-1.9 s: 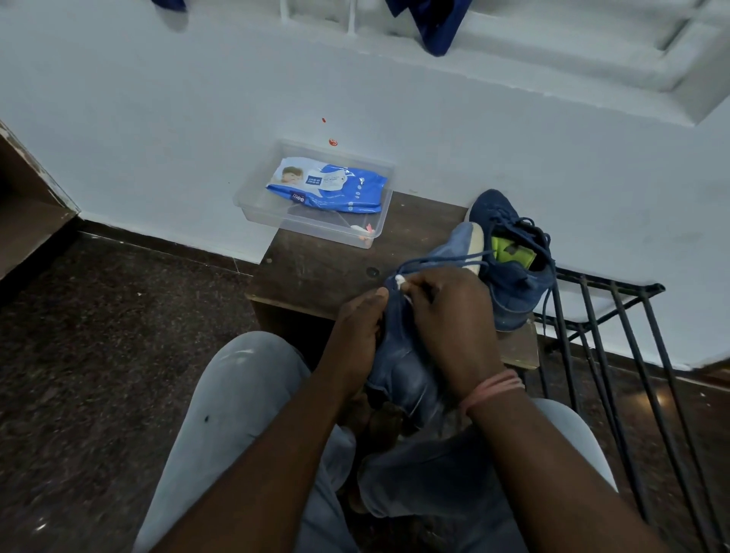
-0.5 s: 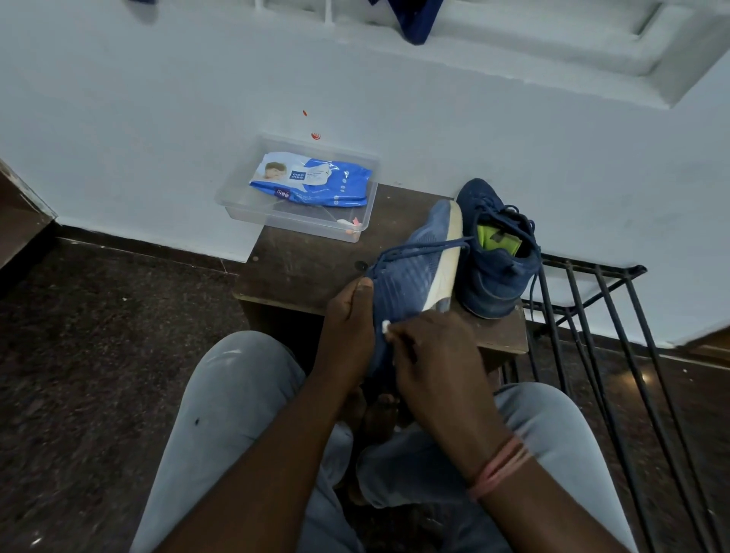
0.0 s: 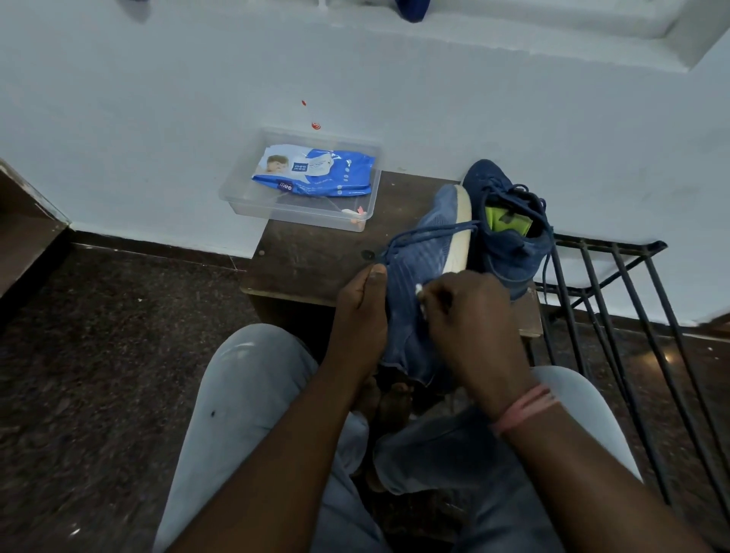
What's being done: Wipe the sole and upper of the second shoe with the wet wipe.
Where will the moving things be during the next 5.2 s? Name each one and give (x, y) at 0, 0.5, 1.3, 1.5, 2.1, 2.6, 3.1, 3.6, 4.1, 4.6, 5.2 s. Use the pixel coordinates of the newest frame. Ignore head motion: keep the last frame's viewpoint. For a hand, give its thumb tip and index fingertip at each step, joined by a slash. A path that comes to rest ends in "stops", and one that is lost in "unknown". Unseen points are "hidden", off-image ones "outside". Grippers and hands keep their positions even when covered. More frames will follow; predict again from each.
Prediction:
white wet wipe: (419, 291) (427, 284) (432, 262) (421, 291) (431, 246) (412, 266) (430, 261) (413, 300) (417, 293) (439, 264) (419, 306)
left hand: (377, 267)/(393, 294) (376, 268)/(389, 299) (389, 261)/(406, 273) (409, 273)/(410, 269) (418, 299)/(421, 273) (411, 307)/(419, 274) (415, 302)/(422, 269) (424, 304)/(420, 265) (419, 311)/(421, 270) (416, 315)/(422, 271) (411, 317)/(423, 280)
right hand: (427, 293)/(429, 308) (440, 284)/(440, 306) (440, 259)/(443, 277) (429, 284)/(425, 292) (440, 249)/(437, 244) (425, 279)/(424, 285) (443, 266)/(442, 265) (422, 300)/(415, 300) (435, 294)/(425, 298) (447, 264)/(441, 260) (440, 318)/(428, 313)

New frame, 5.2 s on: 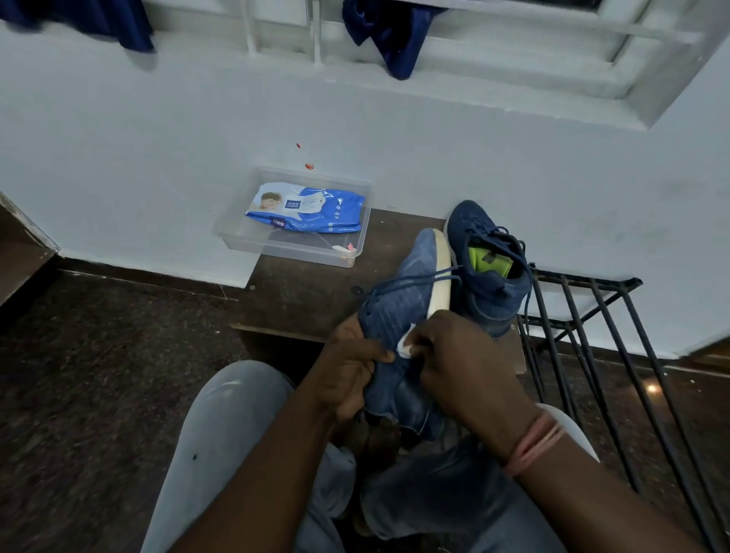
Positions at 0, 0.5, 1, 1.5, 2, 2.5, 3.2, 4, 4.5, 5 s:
blue sneaker with white sole: (403, 328) (405, 333) (415, 337) (405, 327) (406, 333) (416, 342) (412, 341) (401, 329) (407, 334) (398, 334)
white wet wipe: (405, 344) (414, 319) (425, 289) (387, 307) (399, 290) (411, 283) (380, 253) (398, 325) (417, 296) (402, 315)
left hand: (398, 357)/(409, 319) (399, 354)/(411, 316) (410, 365)/(421, 320) (401, 364)/(413, 319) (403, 368)/(416, 316) (402, 374)/(417, 319) (378, 300)/(403, 307) (381, 308)/(404, 304) (379, 305)/(392, 299) (364, 302)/(403, 301)
right hand: (425, 357)/(414, 351) (433, 334)/(423, 330) (435, 290)/(432, 297) (392, 320)/(389, 329) (412, 294)/(409, 303) (418, 288)/(408, 285) (405, 250)/(399, 258) (408, 344)/(403, 349) (422, 302)/(419, 307) (419, 326)/(406, 318)

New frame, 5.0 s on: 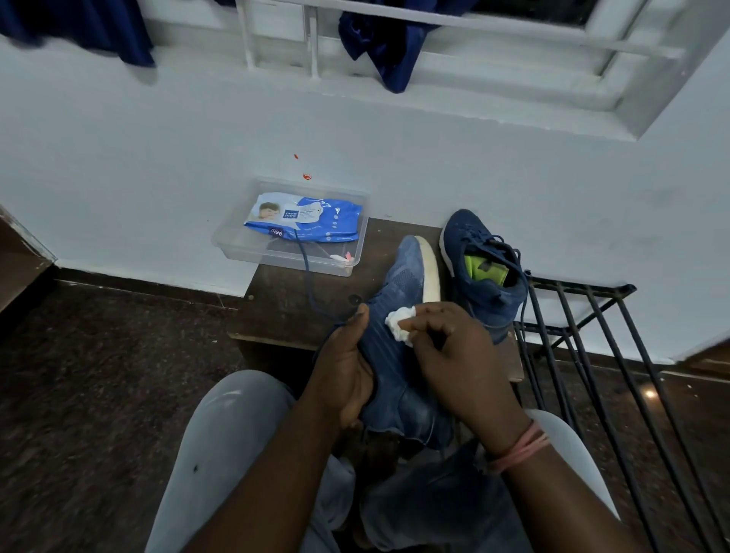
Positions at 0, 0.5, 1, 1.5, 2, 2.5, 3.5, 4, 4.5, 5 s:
blue sneaker with white sole: (396, 342) (403, 342) (403, 340) (400, 339) (395, 331) (395, 339) (392, 329) (397, 337) (423, 332) (414, 333)
white wet wipe: (400, 324) (397, 323) (407, 301) (405, 296) (378, 334) (387, 317) (375, 351) (407, 332) (433, 283) (401, 299)
left hand: (362, 311)/(401, 309) (398, 337)/(413, 323) (388, 317)/(402, 306) (386, 320)/(399, 314) (386, 315)/(399, 313) (390, 314)/(402, 319) (382, 313)/(391, 310) (359, 303)/(402, 312) (400, 319)/(417, 315) (391, 307)/(413, 312)
right hand: (417, 334)/(404, 326) (406, 327)/(409, 323) (426, 307)/(414, 296) (418, 302)/(411, 308) (391, 338)/(389, 347) (404, 319)/(398, 326) (390, 358)/(388, 366) (425, 320)/(409, 305) (435, 285)/(436, 276) (405, 300)/(402, 308)

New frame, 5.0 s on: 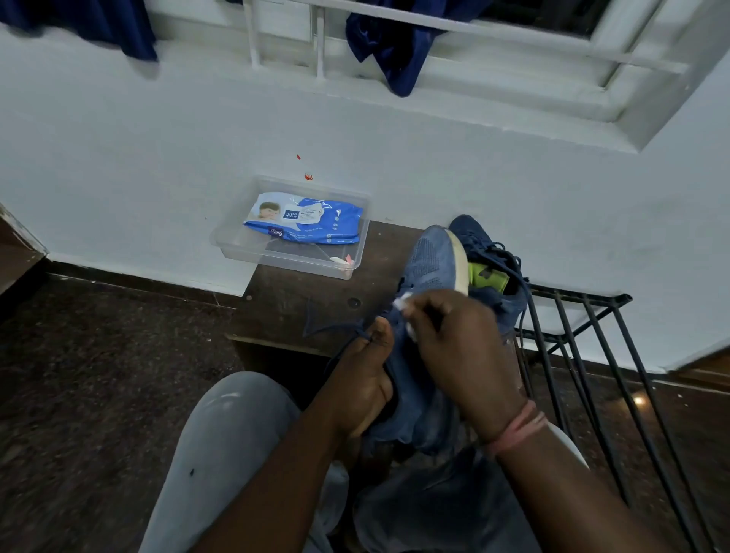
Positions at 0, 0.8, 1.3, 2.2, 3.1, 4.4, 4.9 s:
white wet wipe: (404, 306) (391, 319) (412, 290) (416, 296) (409, 328) (399, 337) (404, 311)
left hand: (393, 313)/(414, 318) (373, 318)/(413, 323) (382, 316)/(412, 321) (378, 318)/(416, 325) (404, 328)/(406, 316) (376, 311)/(424, 320) (388, 316)/(414, 319)
right hand: (407, 307)/(404, 314) (397, 319)/(395, 326) (423, 293)/(416, 299) (429, 293)/(422, 299) (417, 346)/(419, 358) (404, 329)/(398, 319) (414, 320)/(408, 309)

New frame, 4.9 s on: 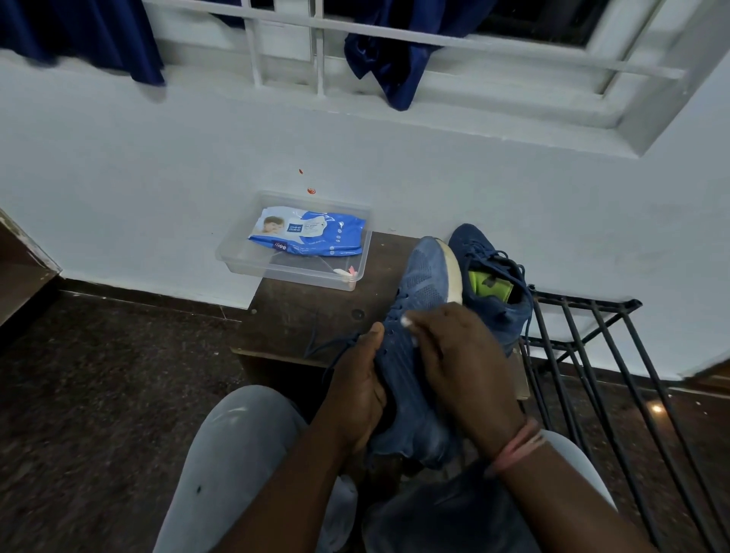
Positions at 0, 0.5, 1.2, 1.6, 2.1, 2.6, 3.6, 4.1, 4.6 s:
blue sneaker with white sole: (408, 348) (412, 350) (424, 347) (444, 356) (438, 347) (443, 330) (479, 326) stops
white wet wipe: (406, 322) (412, 313) (449, 358) (457, 367) (449, 362) (459, 355) (467, 331) (461, 342) (467, 356)
left hand: (391, 327)/(417, 329) (381, 325)/(406, 329) (413, 284)/(415, 302) (420, 300)/(409, 331) (439, 328)/(415, 325) (432, 310)/(424, 308) (461, 313)/(471, 327) (450, 321)/(451, 321) (474, 323)/(470, 344)
right hand: (417, 330)/(410, 320) (420, 316)/(415, 318) (467, 360)/(449, 345) (470, 357)/(460, 353) (462, 364)/(454, 352) (469, 361)/(468, 348) (484, 345)/(486, 337) (474, 341)/(455, 348) (479, 341)/(472, 342)

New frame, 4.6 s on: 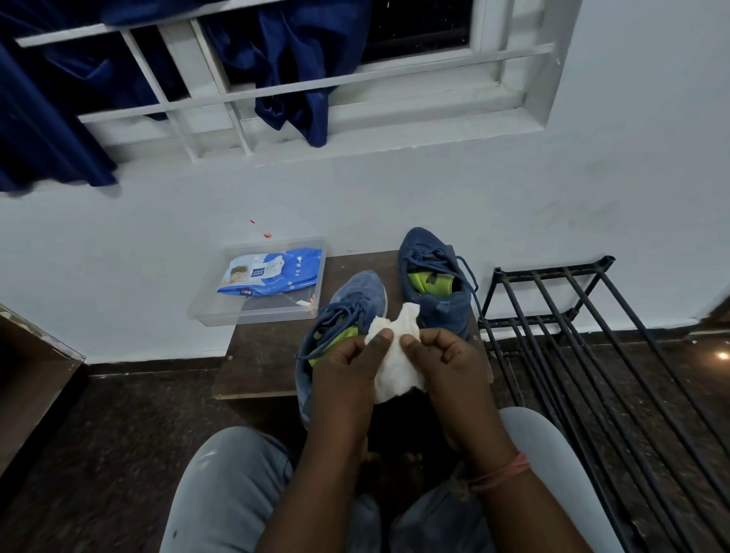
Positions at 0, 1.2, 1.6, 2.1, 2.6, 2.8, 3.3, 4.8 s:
blue sneaker with white sole: (338, 337) (338, 337) (338, 337) (338, 337) (338, 337) (338, 337) (341, 325) (334, 374)
white wet wipe: (396, 356) (396, 354) (392, 344) (399, 350) (379, 341) (402, 344) (410, 353) (382, 343)
left hand: (390, 326)/(396, 345) (377, 337)/(376, 342) (382, 328)/(383, 338) (385, 339)/(387, 347) (370, 325)/(376, 334) (373, 326)/(389, 353) (360, 324)/(351, 329) (377, 377)/(372, 397)
right hand: (406, 340)/(404, 342) (413, 342)/(409, 338) (408, 344)/(405, 322) (414, 338)/(421, 337) (375, 365)/(376, 320) (405, 346)/(400, 326) (411, 347)/(409, 338) (394, 372)/(377, 345)

